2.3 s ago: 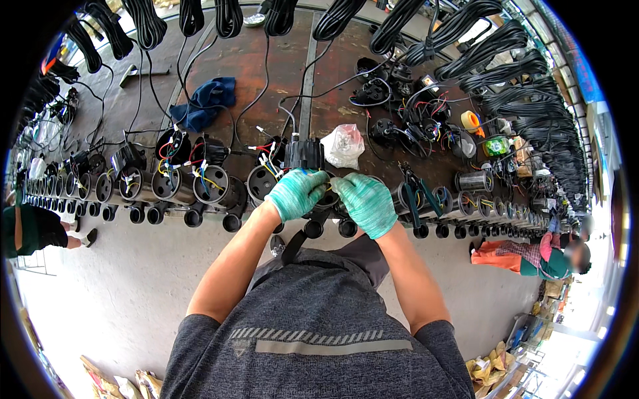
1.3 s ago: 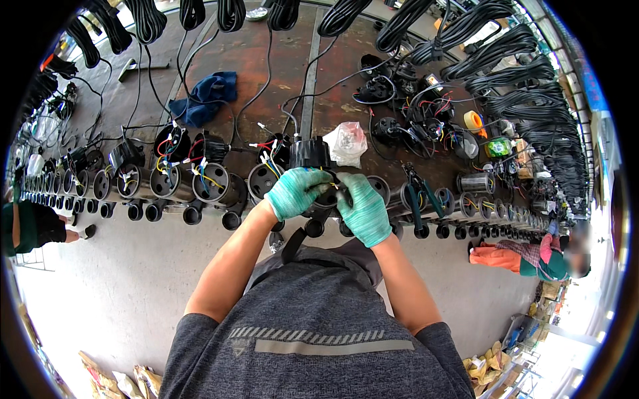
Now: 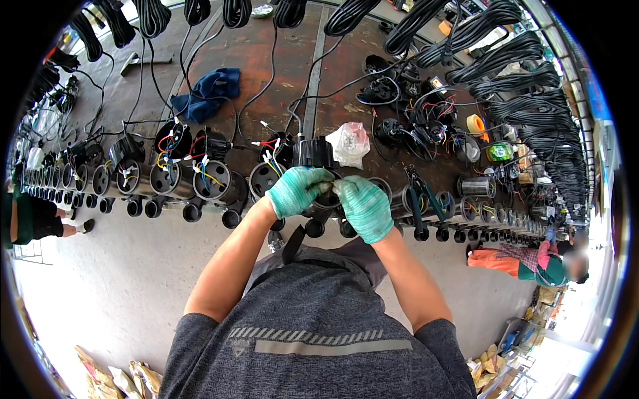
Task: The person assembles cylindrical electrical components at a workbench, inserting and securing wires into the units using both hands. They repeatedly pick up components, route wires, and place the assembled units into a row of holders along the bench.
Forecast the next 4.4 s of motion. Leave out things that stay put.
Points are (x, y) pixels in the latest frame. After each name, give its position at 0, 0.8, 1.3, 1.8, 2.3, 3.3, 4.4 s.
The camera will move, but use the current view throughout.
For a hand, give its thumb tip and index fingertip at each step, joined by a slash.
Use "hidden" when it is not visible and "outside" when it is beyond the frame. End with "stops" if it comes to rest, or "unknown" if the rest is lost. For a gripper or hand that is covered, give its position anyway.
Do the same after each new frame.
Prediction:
green-handled crimping pliers: (418, 191) (418, 191) (418, 191) (418, 191) (418, 191) (415, 181) (348, 202)
small white wire connector: hidden hidden hidden hidden (346, 178) (333, 180) (336, 180)
right hand: (337, 191)/(340, 184) (352, 146)/(351, 142) (356, 141)/(361, 137) (363, 142)/(366, 140) (346, 183)/(345, 175) (406, 185)/(417, 172) (348, 226)/(357, 184)

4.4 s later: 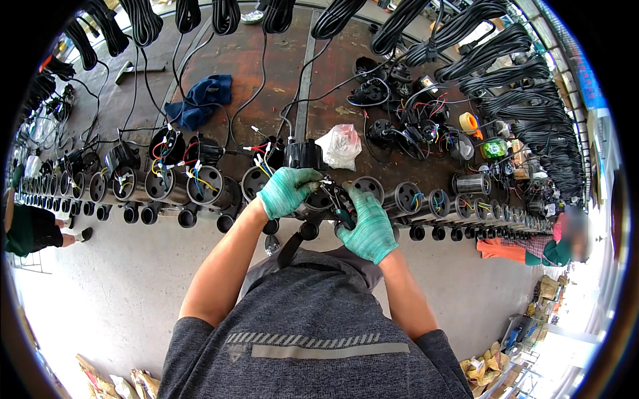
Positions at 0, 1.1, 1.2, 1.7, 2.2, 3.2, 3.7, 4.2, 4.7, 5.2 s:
black ribbed motor cap with wires: (304, 156) (304, 156) (305, 157) (303, 159) (303, 162) (307, 161) (301, 154) (299, 154) (300, 153) (316, 151)
green-handled crimping pliers: (339, 202) (403, 185) (403, 191) stops
left hand: (315, 187)/(320, 178) (322, 195)/(326, 184) (322, 199)/(326, 187) (321, 203)/(322, 192) (306, 201)/(310, 193) (305, 197)/(309, 188) (297, 179)/(306, 166) (299, 175)/(306, 165) (305, 174)/(308, 166) (314, 187)/(322, 176)
right hand: (341, 227)/(348, 185) (398, 202)/(411, 168) (399, 203)/(411, 175) (328, 172)/(318, 141) (323, 173)/(326, 151) (328, 182)/(331, 179) (312, 179)/(315, 173) (314, 193)/(314, 185) (327, 186)/(330, 181) (326, 203)/(326, 200)

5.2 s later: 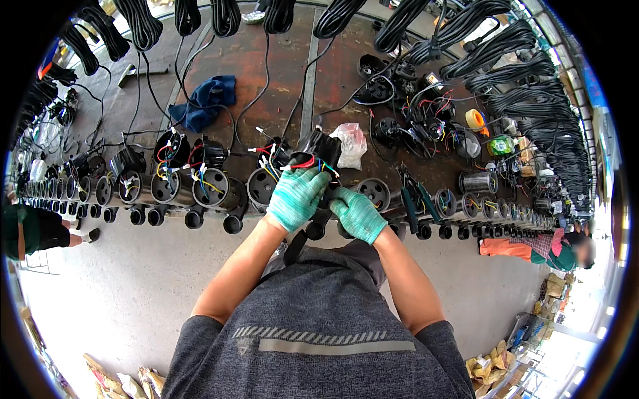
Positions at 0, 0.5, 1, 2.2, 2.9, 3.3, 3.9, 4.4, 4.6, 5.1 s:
right hand: (332, 203)/(331, 200) (334, 180)/(336, 176) (331, 171)/(331, 168) (330, 177)/(331, 170) (353, 168)/(355, 163) (338, 185)/(338, 182) (339, 182)/(333, 174) (335, 178)/(336, 174) stops

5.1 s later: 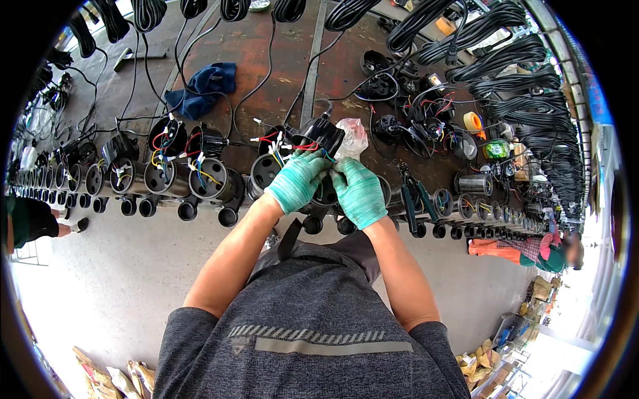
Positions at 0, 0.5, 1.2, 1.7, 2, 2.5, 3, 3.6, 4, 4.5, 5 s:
left hand: (322, 174)/(330, 165) (325, 180)/(330, 170) (325, 179)/(329, 171) (326, 180)/(333, 169) (327, 180)/(332, 172) (330, 180)/(336, 166) (327, 176)/(331, 167) (322, 174)/(325, 165) (319, 174)/(326, 165) (311, 180)/(310, 179) (315, 174)/(324, 164)
right hand: (333, 174)/(338, 169) (336, 173)/(335, 180) (338, 178)/(338, 169) (344, 180)/(339, 181) (341, 183)/(340, 175) (338, 178)/(343, 175) (337, 175)/(334, 178) (333, 178)/(338, 169) (335, 173)/(332, 174) (307, 155)/(314, 155) (359, 133)/(356, 129)

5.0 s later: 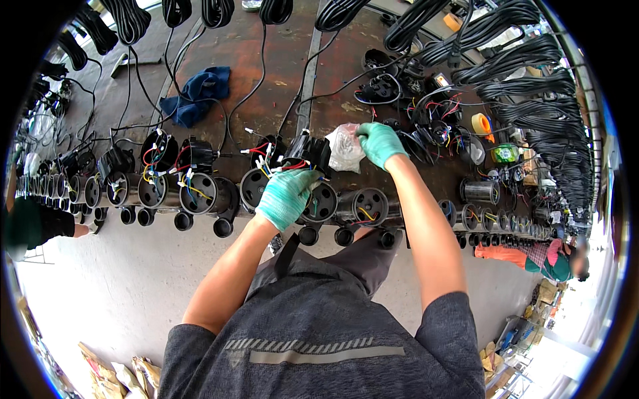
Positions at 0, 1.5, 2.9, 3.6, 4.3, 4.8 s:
green-handled crimping pliers: (412, 203) (412, 203) (340, 202) (335, 198) (409, 195) (412, 208)
left hand: (309, 187)/(318, 175) (314, 182)/(317, 172) (315, 183)/(318, 176) (314, 187)/(318, 178) (318, 185)/(319, 180) (322, 195)/(325, 186)
right hand: (358, 139)/(355, 135) (330, 181)/(333, 174) (345, 230)/(353, 186) (342, 221)/(346, 185) (401, 214)/(415, 177) (317, 187)/(337, 180)

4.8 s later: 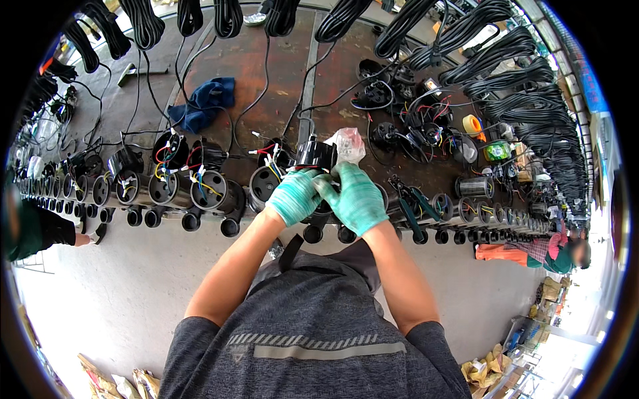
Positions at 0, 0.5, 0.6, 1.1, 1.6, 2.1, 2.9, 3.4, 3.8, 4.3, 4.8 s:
left hand: (326, 191)/(328, 183) (322, 184)/(323, 176) (320, 181)/(324, 171) (310, 179)/(319, 167) (309, 176)/(313, 167) (310, 175)/(314, 168) (311, 177)/(314, 172) (313, 176)/(315, 172) stops
right hand: (321, 182)/(339, 177) (337, 180)/(339, 179) (335, 180)/(336, 179) (321, 183)/(324, 177) (304, 213)/(320, 210) (304, 204)/(310, 203) (344, 187)/(347, 185) (325, 195)/(327, 189) (320, 193)/(322, 186) (327, 189)/(325, 182) (327, 182)/(330, 176)

